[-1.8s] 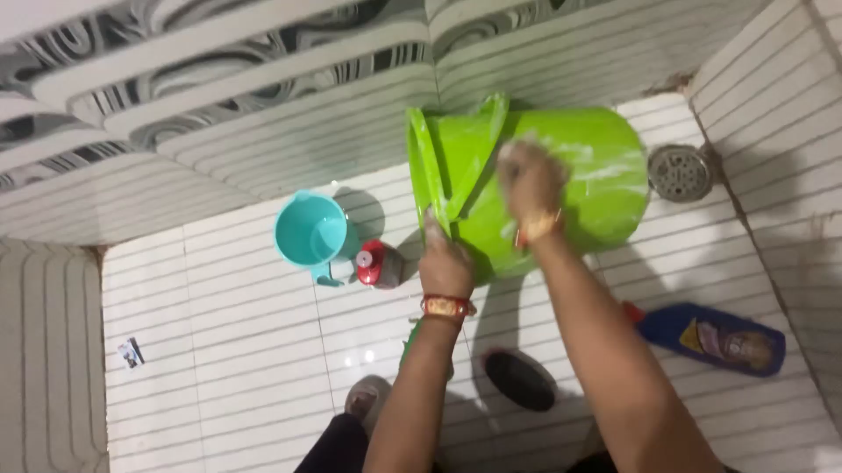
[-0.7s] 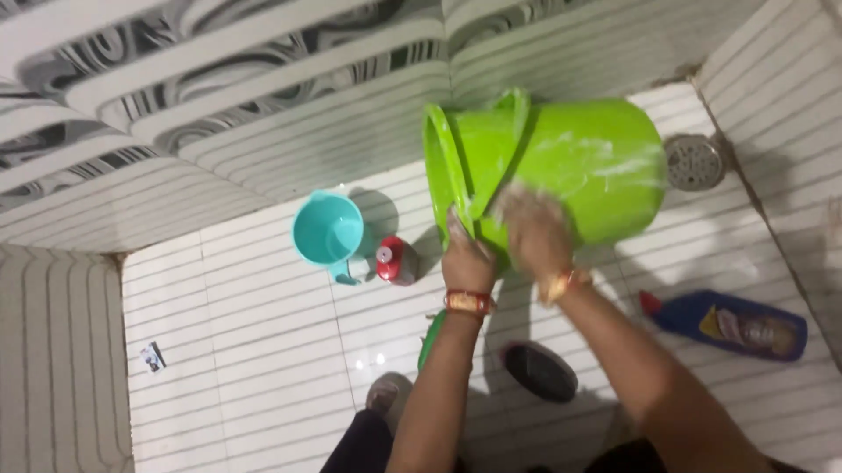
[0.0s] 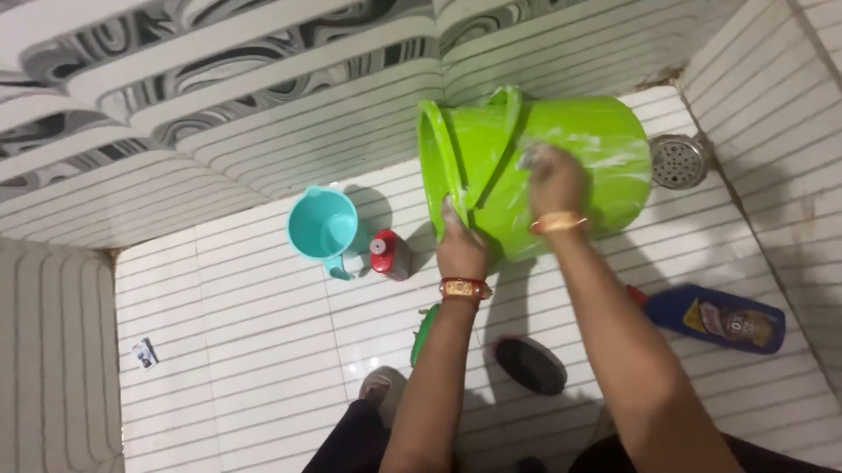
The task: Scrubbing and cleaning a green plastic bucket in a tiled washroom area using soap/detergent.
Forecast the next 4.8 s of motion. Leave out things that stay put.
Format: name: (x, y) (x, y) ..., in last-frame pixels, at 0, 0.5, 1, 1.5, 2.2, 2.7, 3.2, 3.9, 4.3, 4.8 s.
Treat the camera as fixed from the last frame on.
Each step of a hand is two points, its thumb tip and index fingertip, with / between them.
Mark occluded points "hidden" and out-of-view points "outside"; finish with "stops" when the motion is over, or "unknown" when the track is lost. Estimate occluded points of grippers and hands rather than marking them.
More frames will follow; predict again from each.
green plastic bucket: (534, 176) (545, 177) (541, 187) (588, 231) (598, 201) (589, 212) (584, 214) (589, 213) (598, 211) (610, 204)
soapy steel wool scrubber: (535, 156) (484, 201) (499, 216) (524, 175) (526, 155) (531, 144) (574, 155) (671, 198) (627, 198) (543, 224)
left hand: (468, 228)/(443, 196) (492, 215)/(460, 197) (484, 244)/(462, 232) (497, 201)/(486, 187) (512, 150)/(496, 112) (492, 160)/(497, 114) (486, 162)/(499, 112) (502, 156)/(507, 112) (523, 136)/(522, 109) (525, 135)/(521, 108)
right hand: (536, 167)/(530, 163) (490, 200)/(489, 192) (503, 204)/(496, 192) (519, 196)/(511, 174) (539, 180)/(531, 155) (544, 161)/(524, 137) (570, 171)/(550, 150) (668, 206)/(663, 183) (617, 235)/(619, 192) (536, 241)/(525, 220)

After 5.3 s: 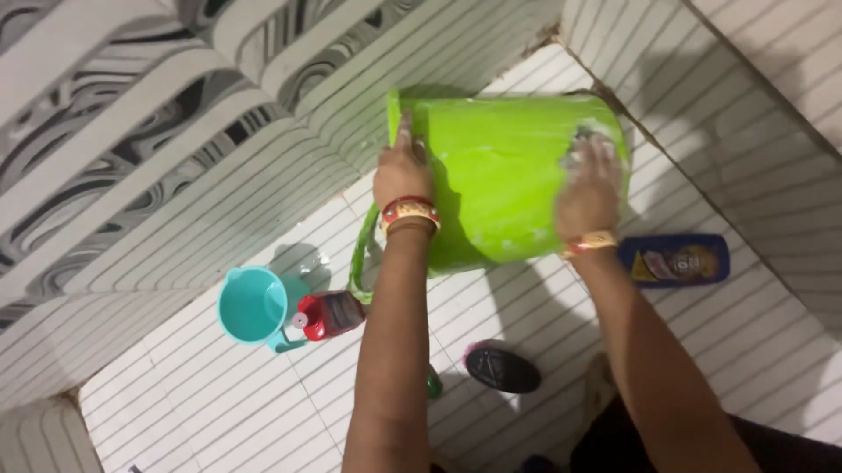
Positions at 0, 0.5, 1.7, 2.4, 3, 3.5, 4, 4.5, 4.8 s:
green plastic bucket: (503, 181) (502, 178) (511, 177) (502, 169) (500, 169) stops
soapy steel wool scrubber: (585, 145) (578, 143) (595, 206) (559, 152) (519, 172) (602, 150) (580, 164) (553, 192) (600, 170)
left hand: (420, 146)/(406, 118) (451, 145)/(419, 125) (466, 144)/(415, 121) (457, 142)/(411, 120) (465, 146)/(409, 119) stops
right hand: (554, 183)/(556, 156) (565, 162)/(560, 144) (574, 227)/(577, 201) (558, 181)/(550, 149) (521, 200)/(514, 171) (587, 179)/(577, 152) (562, 198)/(573, 155) (542, 212)/(556, 189) (588, 193)/(602, 157)

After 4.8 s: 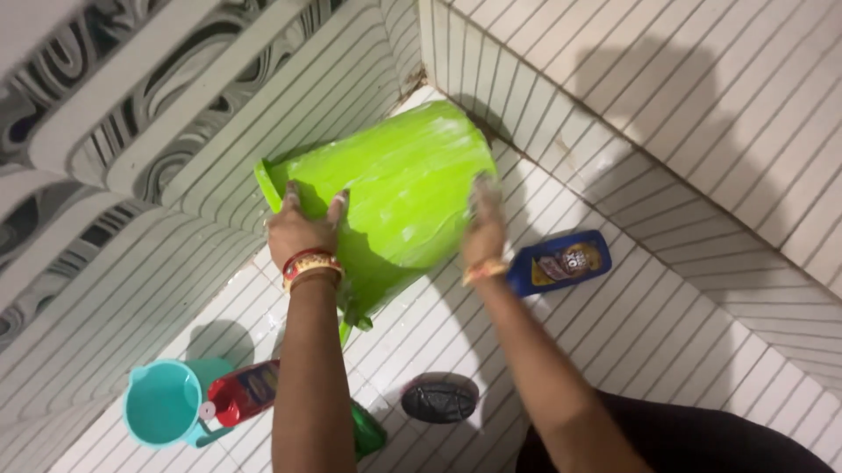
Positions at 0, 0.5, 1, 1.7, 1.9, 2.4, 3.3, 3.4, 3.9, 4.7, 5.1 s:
green plastic bucket: (383, 205) (381, 204) (391, 199) (388, 196) (401, 193) (372, 241) (342, 248) (326, 245) (331, 241) (347, 240) (315, 237)
soapy steel wool scrubber: (482, 191) (482, 188) (422, 218) (470, 208) (384, 249) (426, 207) (460, 236) (440, 203) (467, 180) (458, 194) (413, 186)
left hand: (346, 197)/(291, 181) (350, 204)/(291, 188) (357, 197)/(303, 182) (352, 194)/(300, 181) (328, 201)/(289, 177) (284, 264)/(259, 240) (435, 217)/(410, 180) (433, 223)/(422, 181) (407, 300)/(412, 274) (355, 258)/(323, 217) (413, 238)/(369, 174)
right hand: (478, 213)/(479, 179) (481, 212)/(481, 178) (428, 237)/(417, 215) (460, 231)/(458, 208) (398, 260)/(380, 242) (424, 229)/(415, 206) (459, 245)/(455, 236) (445, 205)/(439, 193) (475, 184)/(475, 176) (458, 197)/(457, 187) (422, 197)/(417, 186)

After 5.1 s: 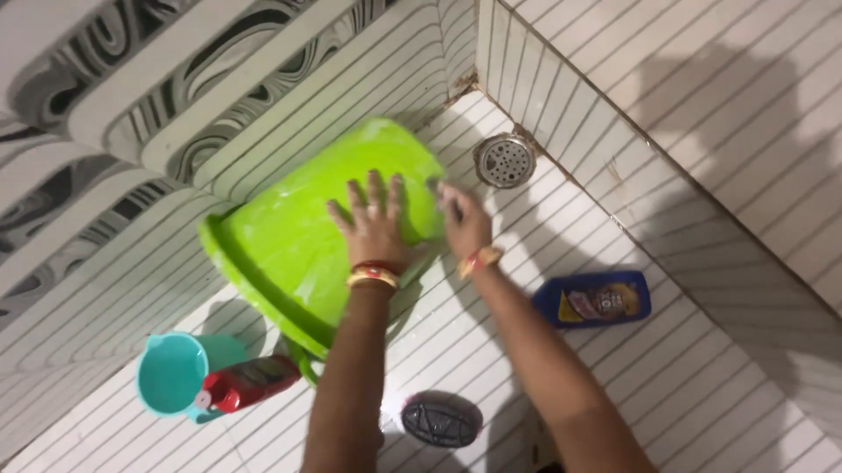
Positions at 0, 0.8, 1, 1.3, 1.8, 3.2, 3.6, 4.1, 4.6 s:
green plastic bucket: (331, 234) (320, 228) (327, 230) (331, 236) (329, 230) (342, 249) (333, 243) (333, 244) (341, 244)
soapy steel wool scrubber: (439, 189) (401, 136) (428, 191) (415, 185) (478, 198) (450, 247) (434, 209) (438, 163) (445, 201)
left hand: (432, 246)/(394, 175) (426, 236)/(392, 157) (427, 231)/(391, 159) (408, 215)/(384, 163) (432, 236)/(385, 157) (430, 261)/(401, 201) (423, 232)/(395, 179) (437, 243)/(395, 175) (432, 228)/(405, 171)
right hand: (447, 202)/(444, 190) (413, 146)/(406, 135) (425, 196)/(417, 183) (419, 186)/(413, 173) (478, 199)/(472, 189) (451, 242)/(457, 225) (434, 212)/(432, 202) (443, 164)/(444, 161) (446, 220)/(442, 211)

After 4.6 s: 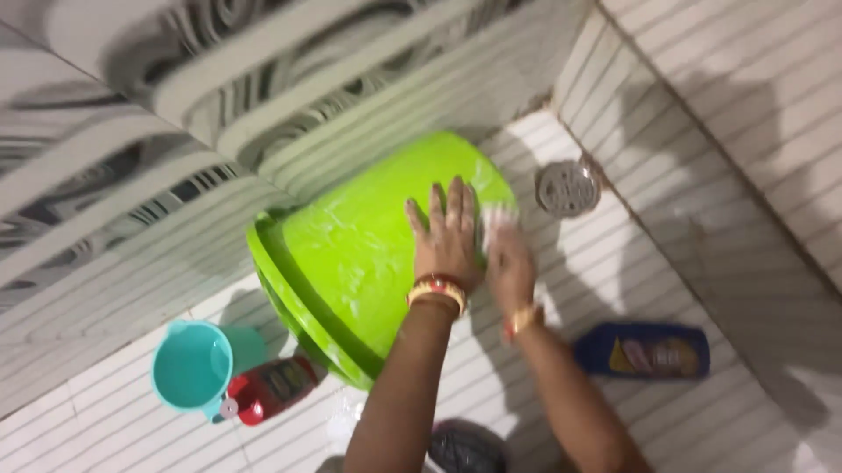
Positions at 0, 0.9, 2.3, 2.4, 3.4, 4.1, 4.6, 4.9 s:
green plastic bucket: (382, 252) (379, 248) (358, 265) (365, 264) (383, 261) (381, 249) (382, 248) (376, 242)
soapy steel wool scrubber: (496, 221) (463, 150) (441, 172) (444, 149) (426, 225) (426, 186) (452, 137) (444, 144)
left hand: (480, 249)/(464, 185) (455, 286)/(399, 205) (462, 275)/(401, 202) (464, 269)/(407, 198) (288, 268)/(243, 259) (401, 264)/(312, 217) (416, 282)/(332, 215) (451, 276)/(388, 204)
right hand: (494, 241)/(490, 231) (465, 150)/(459, 143) (440, 180)/(431, 170) (446, 164)/(437, 152) (471, 198)/(466, 182) (449, 170)/(436, 160) (456, 141)/(451, 135) (447, 151)/(442, 139)

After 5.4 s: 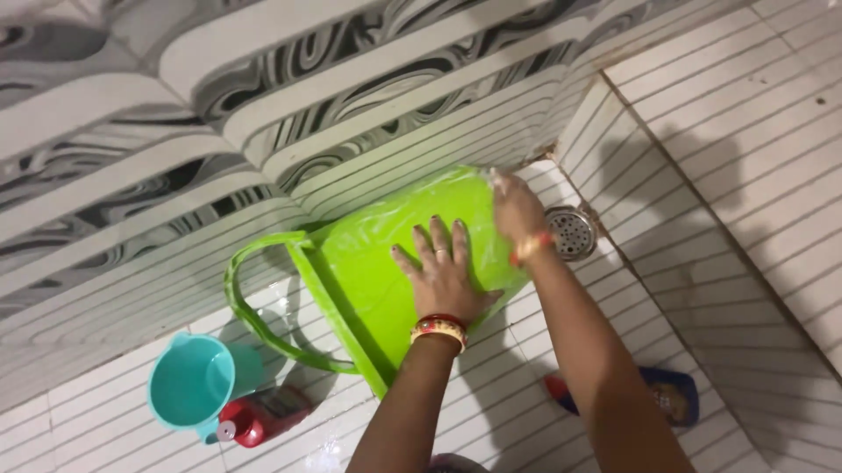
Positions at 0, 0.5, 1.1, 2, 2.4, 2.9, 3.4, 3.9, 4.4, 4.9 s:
green plastic bucket: (410, 268) (395, 287) (411, 302) (378, 287) (382, 302) (369, 286) (375, 299) (375, 302) (371, 292) (373, 301)
soapy steel wool scrubber: (497, 179) (445, 188) (502, 298) (503, 256) (477, 292) (487, 232) (434, 251) (458, 259) (460, 211) (420, 222)
left hand: (502, 297)/(456, 222) (501, 303)/(459, 229) (486, 349)/(468, 250) (475, 329)/(454, 237) (470, 313)/(453, 237) (446, 338)/(418, 246) (448, 333)/(395, 253) (455, 322)/(398, 250) stops
right hand: (498, 181)/(498, 175) (449, 191)/(442, 184) (502, 318)/(506, 299) (496, 294)/(495, 272) (476, 305)/(468, 287) (492, 263)/(484, 237) (436, 276)/(419, 257) (473, 256)/(464, 241) (468, 241)/(463, 216) (428, 238)/(419, 220)

